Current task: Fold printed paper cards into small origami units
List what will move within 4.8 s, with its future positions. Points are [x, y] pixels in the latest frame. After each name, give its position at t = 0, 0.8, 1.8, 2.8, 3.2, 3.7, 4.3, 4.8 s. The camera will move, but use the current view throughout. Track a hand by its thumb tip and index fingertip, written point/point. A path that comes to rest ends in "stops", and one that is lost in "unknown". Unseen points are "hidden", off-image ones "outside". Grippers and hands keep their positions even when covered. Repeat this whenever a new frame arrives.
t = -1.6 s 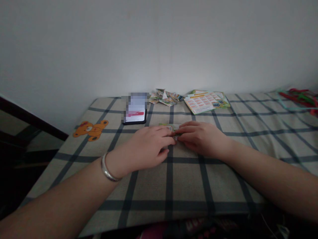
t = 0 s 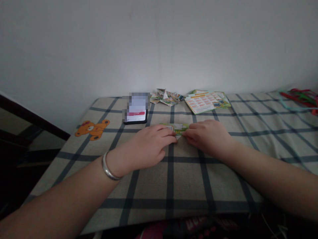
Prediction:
left hand: [165, 148]/[177, 142] [162, 146]/[177, 142] [165, 142]/[168, 139] [164, 135]/[161, 131] [170, 144]/[171, 140] [171, 147]/[173, 138] [173, 149]/[176, 140] [170, 142]/[174, 139]
right hand: [189, 136]/[190, 139] [192, 132]/[194, 134] [182, 141]/[182, 142] [187, 132]/[191, 134] [185, 133]/[187, 131] [183, 136]/[183, 133] [182, 137]/[179, 129] [186, 131]/[179, 129]

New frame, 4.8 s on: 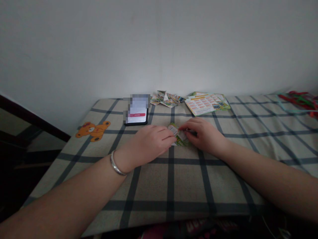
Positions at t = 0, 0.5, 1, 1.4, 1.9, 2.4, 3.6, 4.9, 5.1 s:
partly folded printed paper card: [177, 135] [177, 139] [174, 142] [174, 139] stops
left hand: [171, 144]/[174, 140] [171, 147]/[175, 142] [166, 137]/[169, 139] [170, 146]/[172, 142] [172, 152]/[172, 142] [170, 150]/[171, 141] [169, 144]/[163, 144] [169, 138]/[167, 138] [169, 139]/[173, 139]
right hand: [186, 133]/[179, 131] [184, 135]/[179, 136] [181, 146]/[179, 145] [179, 146]/[180, 144] [181, 146]/[180, 146] [182, 144]/[180, 144] [183, 142]/[185, 144] [178, 136]/[180, 136] [178, 135]/[180, 135]

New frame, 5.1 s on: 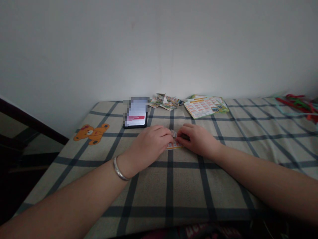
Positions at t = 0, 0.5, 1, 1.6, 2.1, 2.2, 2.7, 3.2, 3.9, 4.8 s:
left hand: [168, 143]/[172, 142] [168, 147]/[174, 145] [167, 147]/[172, 146] [164, 148]/[170, 146] [162, 147]/[165, 147] [160, 147]/[163, 148] [158, 147]/[158, 148] [157, 144]/[156, 148] [161, 145]/[161, 146] [164, 141]/[170, 128]
right hand: [178, 138]/[179, 139] [178, 137]/[180, 139] [179, 143]/[175, 145] [180, 144]/[175, 145] [183, 143]/[179, 146] [185, 143]/[180, 146] [190, 142]/[185, 145] [193, 142]/[188, 145] [185, 140]/[184, 137] [185, 139]/[183, 139]

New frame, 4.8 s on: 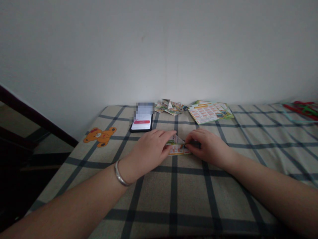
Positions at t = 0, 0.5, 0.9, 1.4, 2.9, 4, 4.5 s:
partly folded printed paper card: [177, 146] [178, 142] [181, 143] [180, 143] [175, 152] [176, 150] [178, 146]
left hand: [169, 146]/[175, 134] [172, 143]/[178, 138] [176, 144]/[180, 144] [175, 147]/[174, 147] [169, 143]/[171, 145] [170, 147]/[172, 151] [176, 155]/[176, 152]
right hand: [190, 145]/[188, 145] [190, 142]/[190, 143] [190, 142]/[189, 144] [186, 148]/[187, 147] [185, 154]/[182, 152] [184, 155]/[187, 155] [184, 152]/[186, 153]

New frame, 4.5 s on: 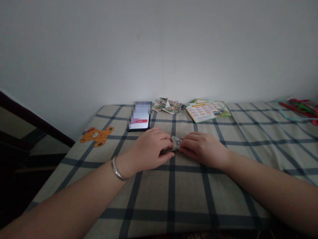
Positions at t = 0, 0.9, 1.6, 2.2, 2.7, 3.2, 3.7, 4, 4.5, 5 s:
left hand: [174, 153]/[173, 150] [170, 148]/[167, 147] [173, 146]/[166, 148] [172, 146]/[172, 145] [170, 146]/[172, 144] [170, 146]/[171, 145] [171, 147]/[174, 148] [171, 149]/[175, 149] [170, 149]/[172, 150] [169, 150]/[170, 152]
right hand: [181, 150]/[183, 151] [181, 146]/[183, 148] [181, 144]/[182, 145] [181, 144]/[181, 143] [183, 145]/[182, 145] [182, 143]/[179, 141] [183, 143]/[180, 142] [183, 143]/[180, 144] [183, 150]/[177, 150] [183, 149]/[177, 150]

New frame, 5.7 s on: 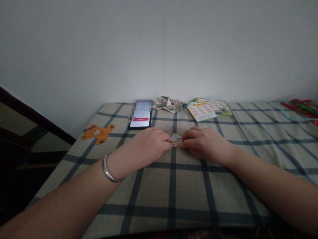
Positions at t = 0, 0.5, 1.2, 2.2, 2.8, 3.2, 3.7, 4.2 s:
left hand: [167, 148]/[169, 150] [166, 148]/[169, 149] [160, 147]/[165, 152] [172, 146]/[172, 140] [174, 146]/[178, 136] [175, 144]/[181, 139] [174, 144]/[171, 144] [173, 140]/[171, 142]
right hand: [188, 146]/[181, 149] [195, 145]/[188, 148] [200, 145]/[195, 148] [187, 143]/[185, 141] [184, 143]/[182, 140] [184, 143]/[184, 143] [182, 144]/[181, 144] [185, 141]/[184, 142]

